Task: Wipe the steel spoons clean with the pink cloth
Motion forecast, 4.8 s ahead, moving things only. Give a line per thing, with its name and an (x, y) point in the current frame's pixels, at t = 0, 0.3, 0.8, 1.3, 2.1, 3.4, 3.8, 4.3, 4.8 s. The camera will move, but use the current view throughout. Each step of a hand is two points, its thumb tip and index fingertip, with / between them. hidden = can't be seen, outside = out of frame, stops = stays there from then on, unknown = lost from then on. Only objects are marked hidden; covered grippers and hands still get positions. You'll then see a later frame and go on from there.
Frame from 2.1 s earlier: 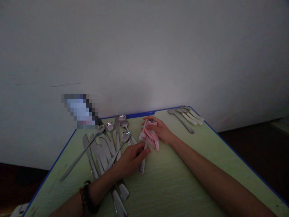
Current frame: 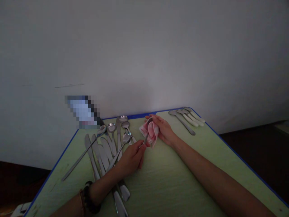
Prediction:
right hand: (152, 118)/(151, 116) (150, 131)/(147, 117) (150, 120)/(152, 114) (148, 123)/(148, 119) (151, 125)/(151, 117) (150, 121)/(147, 121) (151, 127)/(148, 120) (151, 119)/(147, 122) (150, 121)/(147, 123)

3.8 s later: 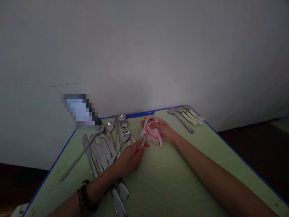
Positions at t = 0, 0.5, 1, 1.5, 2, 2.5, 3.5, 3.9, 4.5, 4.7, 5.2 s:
pink striped cloth: (152, 133) (151, 128) (151, 131) (153, 133) (152, 128) (151, 128) (151, 126) (146, 130) (150, 140) (149, 142) (151, 145)
left hand: (146, 145)/(149, 147) (145, 145)/(149, 146) (146, 146)/(150, 147) (146, 146)/(149, 147) (146, 145)/(150, 146) (145, 145)/(149, 147) (144, 142)/(146, 151) (145, 142)/(146, 151) (139, 139)/(137, 154) (130, 130)/(129, 133) (144, 124)/(130, 143)
right hand: (150, 126)/(147, 119) (150, 117)/(146, 121) (149, 120)/(146, 122) (149, 126)/(147, 119) (152, 116)/(147, 118) (154, 113)/(148, 116) (153, 113)/(150, 118) (148, 115)/(144, 120) (144, 123)/(142, 132) (140, 126)/(142, 137) (141, 133)/(144, 129)

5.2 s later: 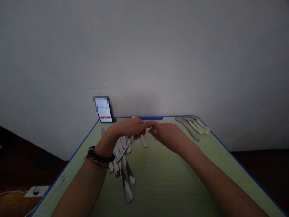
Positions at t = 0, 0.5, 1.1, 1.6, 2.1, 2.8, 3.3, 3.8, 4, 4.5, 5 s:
pink striped cloth: (159, 139) (161, 141) (169, 127) (167, 128) (170, 130) (180, 128) (182, 132) (179, 132) (174, 135) (171, 135) (176, 135)
round steel spoon: (153, 134) (149, 128) (154, 129) (153, 129) (153, 124) (148, 118) (148, 120) (155, 123) stops
left hand: (155, 122)/(142, 136) (149, 126)/(143, 132) (162, 127)/(150, 130) (160, 128)/(151, 132) (143, 118)/(136, 122) (133, 109)/(127, 119) (132, 109)/(127, 119) (145, 115)/(139, 123) (157, 124)/(151, 129) (157, 125)/(151, 129) (148, 116)/(142, 122)
right hand: (152, 131)/(153, 129) (154, 142)/(153, 135) (156, 129)/(157, 133) (158, 130)/(157, 134) (161, 130)/(156, 130) (173, 127)/(169, 130) (172, 132)/(169, 134) (165, 130)/(161, 131) (158, 131)/(155, 133) (157, 130)/(156, 133) (162, 132)/(158, 132)

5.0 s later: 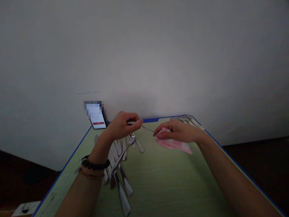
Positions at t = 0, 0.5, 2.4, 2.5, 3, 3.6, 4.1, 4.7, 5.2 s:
pink striped cloth: (172, 142) (165, 149) (165, 149) (165, 149) (165, 149) (165, 149) (155, 151) (145, 142) (144, 142)
round steel spoon: (148, 129) (141, 124) (187, 127) (186, 127) stops
round steel spoon: (138, 143) (138, 143) (138, 143) (138, 143) (138, 143) (138, 143) (138, 143) (138, 143) (127, 135)
scalloped steel spoon: (129, 123) (129, 123) (129, 123) (129, 123) (129, 123) (129, 123) (129, 123) (129, 123) (137, 124)
left hand: (143, 121)/(136, 127) (130, 114)/(124, 122) (158, 137)/(159, 136) (158, 137)/(159, 136) (157, 138)/(157, 137) (154, 136)/(154, 136) (130, 136)/(130, 134) (126, 130)/(127, 126) (131, 129)/(130, 125)
right hand: (158, 136)/(154, 136) (156, 135)/(151, 117) (185, 129)/(184, 127) (186, 129)/(185, 127) (188, 128)/(186, 125) (177, 127)/(177, 125) (157, 152)/(160, 149) (147, 140)/(152, 141) (147, 140)/(151, 141)

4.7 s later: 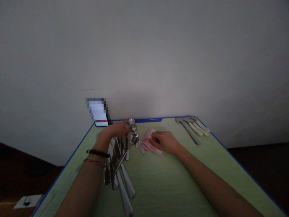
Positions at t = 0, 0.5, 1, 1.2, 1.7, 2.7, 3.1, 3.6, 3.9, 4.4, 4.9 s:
pink striped cloth: (150, 143) (149, 142) (153, 134) (156, 130) (154, 126) (158, 128) (151, 132) (148, 131) (152, 127) (159, 126) (159, 126)
round steel spoon: (139, 141) (132, 135) (143, 135) (144, 151) (144, 148) (141, 145) (141, 147) (142, 147) (141, 146) (142, 146) (143, 148)
scalloped steel spoon: (132, 122) (140, 123) (143, 122) stops
left hand: (129, 129)/(129, 125) (133, 128)/(133, 124) (150, 123)/(147, 128) (151, 134)/(148, 138) (152, 139)/(151, 136) (148, 131)/(151, 132) (149, 137)/(149, 135) (154, 139)/(151, 135) (150, 136)/(148, 138) (147, 130)/(141, 143) (149, 133)/(145, 144)
right hand: (150, 140)/(155, 142) (150, 140)/(154, 142) (156, 130)/(159, 131) (160, 126)/(160, 128) (159, 129)/(157, 128) (162, 124)/(160, 127) (152, 145)/(148, 128) (154, 136)/(152, 138) (162, 121)/(163, 128) (167, 121)/(169, 118) (157, 131)/(153, 132)

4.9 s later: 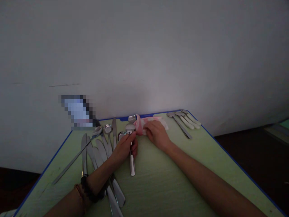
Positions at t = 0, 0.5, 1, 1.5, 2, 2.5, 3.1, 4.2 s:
pink striped cloth: (150, 124) (151, 124) (151, 115) (146, 119) (147, 121) (145, 126) (142, 120) (148, 126)
left hand: (138, 132)/(134, 145) (138, 135)/(140, 134) (138, 131)/(142, 133) (141, 137)/(143, 145) (137, 135)/(146, 140) (139, 134)/(142, 141) (139, 133)/(139, 141) (140, 136)/(140, 144)
right hand: (148, 129)/(143, 130) (147, 131)/(144, 129) (157, 117)/(157, 116) (153, 120)/(153, 117) (154, 119)/(155, 116) (154, 125)/(154, 111) (147, 127)/(146, 126) (153, 123)/(154, 119)

